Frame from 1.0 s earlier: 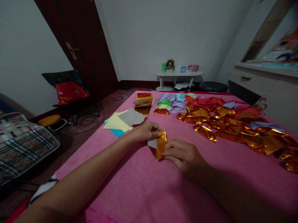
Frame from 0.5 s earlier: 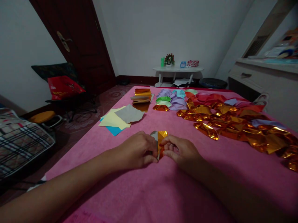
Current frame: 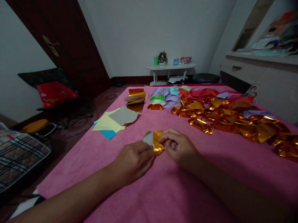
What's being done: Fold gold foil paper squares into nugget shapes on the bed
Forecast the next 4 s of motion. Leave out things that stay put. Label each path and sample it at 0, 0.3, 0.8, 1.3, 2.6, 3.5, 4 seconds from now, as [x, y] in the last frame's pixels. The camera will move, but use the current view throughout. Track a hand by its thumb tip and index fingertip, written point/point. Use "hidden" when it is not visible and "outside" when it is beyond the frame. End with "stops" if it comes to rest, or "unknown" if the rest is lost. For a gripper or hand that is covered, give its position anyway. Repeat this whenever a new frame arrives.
gold foil paper folded into a nugget: [154, 142] [153, 141] [153, 141] [154, 147] [158, 143] [163, 139] [158, 143]
left hand: [153, 157]/[157, 155] [148, 147]/[149, 151] [149, 148]/[149, 153] [148, 149]/[153, 150] [153, 159]/[163, 154] [155, 154]/[159, 153] [156, 158]/[160, 155]
right hand: [167, 145]/[160, 144] [165, 146]/[160, 142] [165, 144]/[161, 145] [157, 166]/[153, 151] [169, 154]/[168, 150] [176, 132]/[176, 132] [167, 143]/[162, 135]

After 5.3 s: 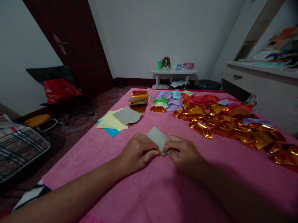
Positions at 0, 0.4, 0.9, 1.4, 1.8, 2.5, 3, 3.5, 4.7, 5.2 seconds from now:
gold foil paper folded into a nugget: [158, 140] [155, 141] [156, 145] [156, 147] [154, 145] [155, 142] [155, 141] [155, 139] [156, 141] [157, 140]
left hand: [160, 154]/[161, 154] [151, 152]/[148, 150] [146, 148]/[155, 147] [153, 156]/[152, 156] [149, 146]/[150, 143] [157, 155]/[159, 153] [148, 144]/[153, 150] [153, 146]/[154, 149] [155, 147]/[151, 146] [159, 157]/[156, 154]
right hand: [173, 152]/[164, 155] [165, 160]/[166, 159] [162, 165]/[165, 159] [162, 169]/[164, 157] [165, 149]/[170, 155] [165, 141]/[161, 129] [167, 154]/[159, 151] [158, 155]/[158, 153] [176, 158]/[168, 157] [170, 147]/[162, 148]

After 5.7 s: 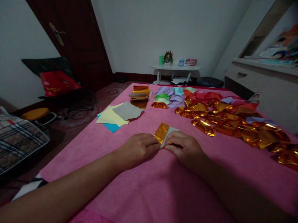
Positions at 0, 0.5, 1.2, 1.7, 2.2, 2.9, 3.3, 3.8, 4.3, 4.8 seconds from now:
gold foil paper folded into a nugget: [164, 134] [163, 133] [165, 138] [167, 144] [159, 148] [161, 150] [160, 145] [158, 142] stops
left hand: [158, 150]/[161, 147] [162, 153]/[165, 147] [159, 145]/[158, 144] [156, 140]/[153, 140] [156, 134]/[161, 139] [160, 143]/[163, 145] [155, 161]/[159, 156] [155, 160]/[156, 157] [156, 161]/[157, 158] [156, 163]/[157, 159]
right hand: [167, 146]/[164, 148] [166, 142]/[167, 144] [171, 131]/[168, 127] [176, 138]/[175, 136] [177, 145]/[167, 140] [173, 154]/[164, 154] [169, 159]/[163, 154] [163, 148]/[165, 155] [167, 157]/[162, 155] [165, 153]/[164, 159]

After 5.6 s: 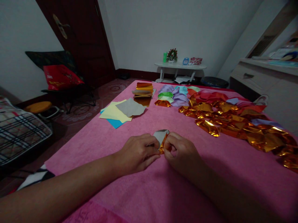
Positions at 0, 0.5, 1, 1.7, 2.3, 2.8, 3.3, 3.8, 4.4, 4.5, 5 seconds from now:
gold foil paper folded into a nugget: [162, 140] [160, 141] [158, 143] [155, 142] [161, 137] [162, 137] [164, 134] [164, 133] [168, 128] [169, 128] [168, 125]
left hand: [159, 157]/[161, 156] [146, 144]/[159, 148] [157, 153]/[162, 152] [160, 154]/[159, 129] [155, 151]/[159, 142] [154, 141]/[159, 139] [157, 135]/[157, 136] [162, 133]/[156, 128] [167, 123]/[163, 127] [166, 121]/[162, 128] [163, 119]/[164, 120]
right hand: [170, 149]/[169, 151] [167, 157]/[165, 157] [169, 154]/[167, 158] [160, 158]/[161, 150] [175, 140]/[171, 143] [174, 142]/[171, 143] [172, 140]/[170, 142] [175, 135]/[174, 135] [173, 125]/[171, 131] [174, 125]/[171, 129] [176, 123]/[177, 132]

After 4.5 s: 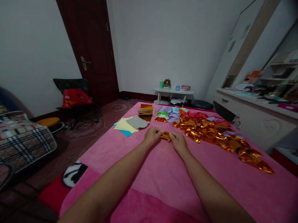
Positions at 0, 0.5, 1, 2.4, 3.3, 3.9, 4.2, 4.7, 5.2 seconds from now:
gold foil paper folded into a nugget: [166, 136] [165, 134] [166, 134] [166, 133] [165, 135] [165, 134] [166, 132] [162, 123] [163, 121]
left hand: [164, 131]/[161, 136] [162, 129]/[162, 131] [166, 136]/[166, 131] [162, 132]/[160, 132] [162, 130]/[159, 135] [160, 128]/[160, 135] [160, 129]/[161, 130] [158, 123]/[158, 123] [160, 121]/[158, 118]

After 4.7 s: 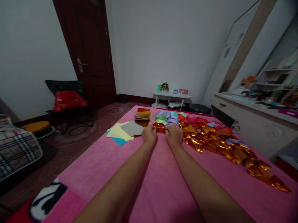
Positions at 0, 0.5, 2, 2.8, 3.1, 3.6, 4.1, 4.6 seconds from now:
gold foil square with grey back: [132, 128] [132, 128] [162, 161] [165, 138] [167, 145] [168, 148] [167, 146] [166, 144]
left hand: [156, 130]/[156, 130] [157, 128]/[156, 124] [158, 174]/[161, 167] [161, 138]/[160, 141] [166, 145]/[165, 141] [163, 141]/[164, 143] [161, 140]/[162, 140] [158, 137]/[159, 136]
right hand: [167, 130]/[167, 130] [166, 128]/[167, 125] [171, 169]/[163, 166] [170, 142]/[171, 144] [175, 140]/[173, 141] [176, 142]/[173, 142] [177, 142]/[177, 142] [176, 142]/[177, 143]

